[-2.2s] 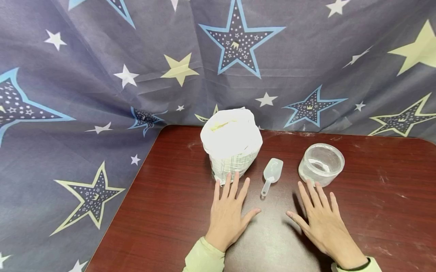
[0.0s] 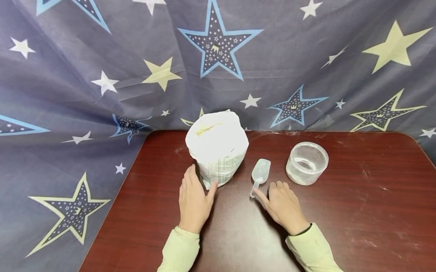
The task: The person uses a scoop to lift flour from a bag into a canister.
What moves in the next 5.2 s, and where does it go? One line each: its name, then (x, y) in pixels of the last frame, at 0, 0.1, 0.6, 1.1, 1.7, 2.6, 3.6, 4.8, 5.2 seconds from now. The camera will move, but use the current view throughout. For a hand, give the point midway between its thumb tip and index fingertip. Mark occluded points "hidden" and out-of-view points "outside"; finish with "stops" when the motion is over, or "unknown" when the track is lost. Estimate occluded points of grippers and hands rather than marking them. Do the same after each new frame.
translucent plastic scoop: (260, 175) (260, 175) (260, 175) (259, 175) (256, 174) (261, 169) (272, 155) (266, 136) (260, 134)
left hand: (201, 172) (200, 170) (200, 166) (205, 163) stops
right hand: (257, 193) (257, 193) (253, 189) (252, 187) (257, 188) (260, 174) (277, 156) (271, 135) (263, 133)

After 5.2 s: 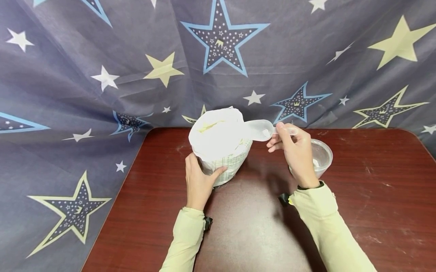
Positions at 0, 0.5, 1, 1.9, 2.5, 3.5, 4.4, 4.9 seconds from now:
translucent plastic scoop: (265, 131) (261, 127) (258, 127) (241, 131) (231, 132) (234, 131) (237, 131) (242, 130)
right hand: (268, 130) (264, 124) (262, 123) (243, 126) (229, 128) (237, 125) (241, 125) (248, 125)

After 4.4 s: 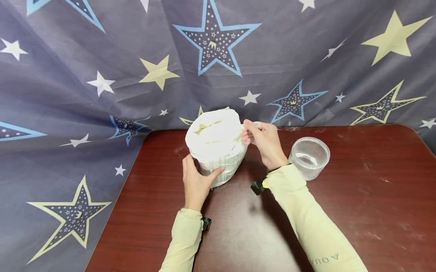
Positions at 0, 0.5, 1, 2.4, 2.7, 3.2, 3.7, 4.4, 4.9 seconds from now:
translucent plastic scoop: (233, 131) (237, 130) (249, 131) (301, 131) (309, 135) (322, 139) (331, 144) (334, 147) (335, 147)
right hand: (237, 125) (244, 125) (257, 127) (313, 130) (322, 134) (337, 138) (345, 142) stops

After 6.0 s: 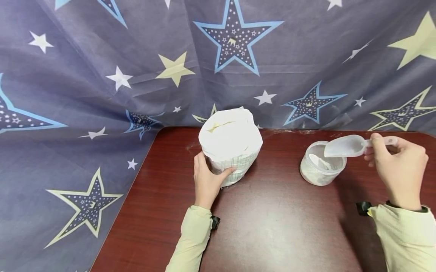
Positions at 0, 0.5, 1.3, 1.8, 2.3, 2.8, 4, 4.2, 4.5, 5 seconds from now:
translucent plastic scoop: (352, 146) (340, 133) (300, 121) (278, 118) (267, 122) (260, 128) (235, 133) (238, 133) (242, 133) (248, 130)
right hand: (362, 139) (354, 125) (309, 111) (285, 109) (271, 114) (263, 121) (234, 133) (238, 131) (244, 128) (253, 125)

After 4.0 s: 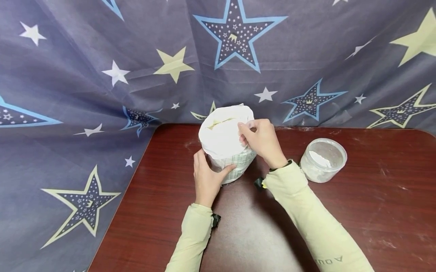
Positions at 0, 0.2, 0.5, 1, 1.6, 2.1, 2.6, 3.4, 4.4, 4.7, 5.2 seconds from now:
translucent plastic scoop: (235, 131) (239, 131) (243, 131) (249, 128) (256, 127) (274, 126) (295, 130) (329, 136) (354, 146) stops
right hand: (235, 131) (238, 129) (244, 126) (253, 123) (264, 121) (284, 122) (305, 127) (342, 135) (366, 142) stops

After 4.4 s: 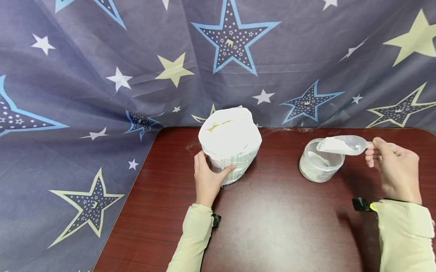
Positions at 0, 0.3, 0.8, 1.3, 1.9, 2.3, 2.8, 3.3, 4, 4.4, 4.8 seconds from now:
translucent plastic scoop: (350, 145) (350, 146) (351, 146) (352, 147) (351, 145) (352, 144) (339, 137) (317, 129) (289, 115) (276, 112) (271, 111)
right hand: (362, 141) (363, 139) (362, 138) (359, 138) (357, 138) (359, 136) (351, 130) (328, 123) (299, 109) (286, 105) (277, 104)

